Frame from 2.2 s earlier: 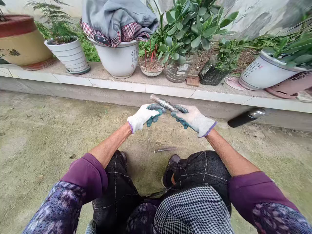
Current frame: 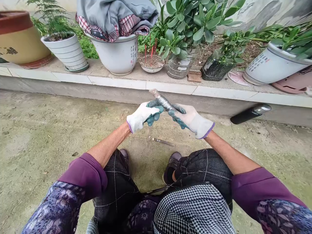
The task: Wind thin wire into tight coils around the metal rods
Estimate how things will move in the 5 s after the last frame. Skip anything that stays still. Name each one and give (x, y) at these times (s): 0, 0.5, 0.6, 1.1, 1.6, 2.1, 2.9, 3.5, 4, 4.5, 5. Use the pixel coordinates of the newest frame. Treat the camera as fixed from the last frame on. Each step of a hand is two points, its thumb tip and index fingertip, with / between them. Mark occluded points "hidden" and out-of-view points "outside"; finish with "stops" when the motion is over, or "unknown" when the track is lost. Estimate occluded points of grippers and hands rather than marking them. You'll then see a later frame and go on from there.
metal rod with thick wire coil: (168, 106) (165, 136) (167, 131) (173, 108) (168, 126) (171, 106) (170, 107) (170, 121) (170, 108) (166, 128) (170, 108)
metal rod with small wire coil: (163, 142) (155, 145) (151, 145) (153, 143) (137, 136) (157, 139) (139, 126) (146, 139) (152, 131) (137, 134) (156, 129)
left hand: (164, 111)/(162, 111) (155, 127)/(157, 127) (155, 129)/(156, 128) (159, 115)/(161, 116) (155, 124)/(157, 125) (161, 114)/(163, 115) (157, 108)/(157, 109) (158, 121)/(159, 121) (158, 114)/(161, 115) (155, 124)/(157, 124) (160, 115)/(162, 115)
right hand: (169, 112)/(169, 114) (170, 139)/(173, 140) (171, 136)/(175, 136) (172, 112)/(171, 113) (171, 130)/(173, 132) (170, 110)/(171, 111) (169, 111)/(165, 113) (171, 124)/(172, 124) (169, 114)/(168, 115) (170, 132)/(172, 133) (169, 114)/(171, 114)

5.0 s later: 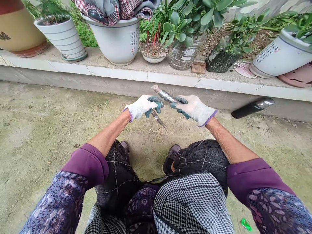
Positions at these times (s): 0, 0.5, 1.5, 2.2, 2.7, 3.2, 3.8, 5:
metal rod with thick wire coil: (172, 99) (168, 119) (175, 95) (204, 80) (215, 77) (178, 93) hidden (167, 122)
metal rod with small wire coil: (158, 119) (157, 120) (155, 123) (150, 116) (139, 120) (157, 128) (138, 133) (149, 131)
left hand: (162, 107)/(163, 107) (157, 110)/(158, 110) (158, 112)/(160, 113) (154, 109)/(153, 114) (147, 115)/(146, 116) (160, 101)/(162, 101) (152, 118)/(155, 119) (153, 116)/(157, 117)
right hand: (171, 106)/(172, 106) (171, 125)/(168, 124) (172, 100)/(171, 100) (201, 82)/(194, 84) (213, 79)/(205, 81) (176, 96)/(173, 97) unknown

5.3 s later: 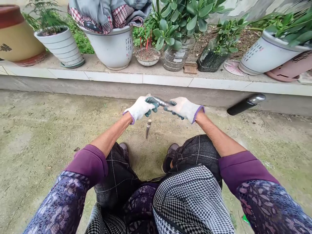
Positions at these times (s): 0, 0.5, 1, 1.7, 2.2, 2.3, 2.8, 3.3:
metal rod with thick wire coil: (166, 104) (153, 99) (145, 97) (113, 104) (113, 108) (108, 106) (117, 105) (145, 128)
metal rod with small wire coil: (148, 129) (141, 133) (133, 138) (169, 140) (173, 166) (181, 156) (189, 134) (173, 96)
left hand: (157, 108)/(158, 107) (159, 95)/(156, 96) (155, 93)/(153, 93) (123, 98)/(121, 97) (123, 110)/(124, 104) (121, 112)/(123, 104) (128, 109)/(129, 103) (144, 130)/(146, 128)
right hand: (164, 110)/(167, 111) (154, 106)/(153, 103) (146, 127)/(142, 118) (159, 107)/(161, 109) (149, 150)/(150, 148) (159, 138)/(160, 136) (170, 111)/(171, 112) (165, 101)/(168, 101)

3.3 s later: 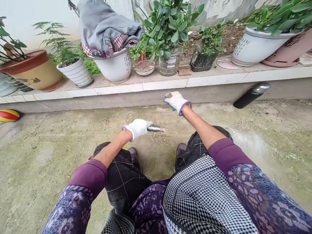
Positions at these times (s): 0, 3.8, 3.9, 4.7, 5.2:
metal rod with small wire coil: (169, 97) (151, 126) (145, 122) (147, 119) (140, 116)
left hand: (148, 130)/(149, 129) (158, 120)/(155, 123) (154, 115)/(151, 118) (149, 123)/(149, 123) (146, 118)/(147, 118)
right hand: (163, 103)/(165, 102) (142, 108)/(147, 110) (141, 105)/(145, 108) (155, 112)/(156, 116) (157, 124)/(156, 127)

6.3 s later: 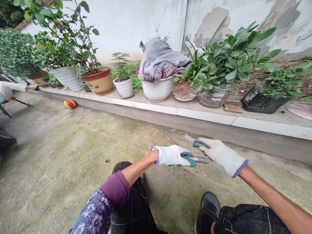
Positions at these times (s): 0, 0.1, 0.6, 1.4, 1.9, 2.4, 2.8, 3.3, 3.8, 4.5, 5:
metal rod with small wire coil: (188, 158) (183, 145) (180, 157) (179, 147) (169, 135) (171, 136) (170, 139) (180, 157) (164, 134) (165, 135) (175, 142)
left hand: (193, 164)/(188, 159) (193, 151)/(190, 152) (186, 162)/(182, 163) (186, 153)/(184, 155) (176, 123)/(183, 132) (183, 133)/(181, 132) (181, 134)/(184, 133) (185, 164)/(180, 161) (172, 139)/(170, 138) (173, 138)/(171, 137) (186, 149)/(183, 148)
right hand: (198, 145)/(194, 147) (198, 144)/(194, 146) (193, 149)/(192, 152) (193, 143)/(189, 146) (191, 141)/(187, 143) (192, 142)/(186, 140) (191, 143)/(186, 141) (191, 146)/(188, 147) (183, 146)/(181, 148) (183, 146)/(181, 149) (191, 141)/(187, 143)

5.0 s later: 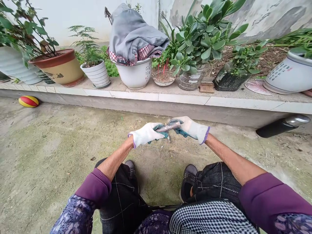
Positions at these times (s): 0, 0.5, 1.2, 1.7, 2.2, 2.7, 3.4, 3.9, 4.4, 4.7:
metal rod with small wire coil: (157, 131) (150, 127) (148, 127) (150, 128) (150, 128) (147, 129) (147, 131) (147, 132) (146, 125) (151, 140)
left hand: (168, 136)/(165, 135) (162, 123)/(161, 122) (157, 116)/(160, 115) (161, 117)/(162, 117) (161, 119)/(162, 116) (158, 124)/(156, 122) (157, 122)/(158, 120) (158, 124)/(160, 122) (155, 126)/(156, 124) (157, 144)/(157, 143)
right hand: (172, 127)/(169, 129) (168, 131)/(166, 134) (170, 129)/(168, 131) (170, 131)/(170, 132) (171, 130)/(170, 132) (170, 132)/(169, 134) (168, 133)/(168, 135) (169, 134)/(167, 136) (169, 133)/(168, 136) (171, 128)/(168, 128)

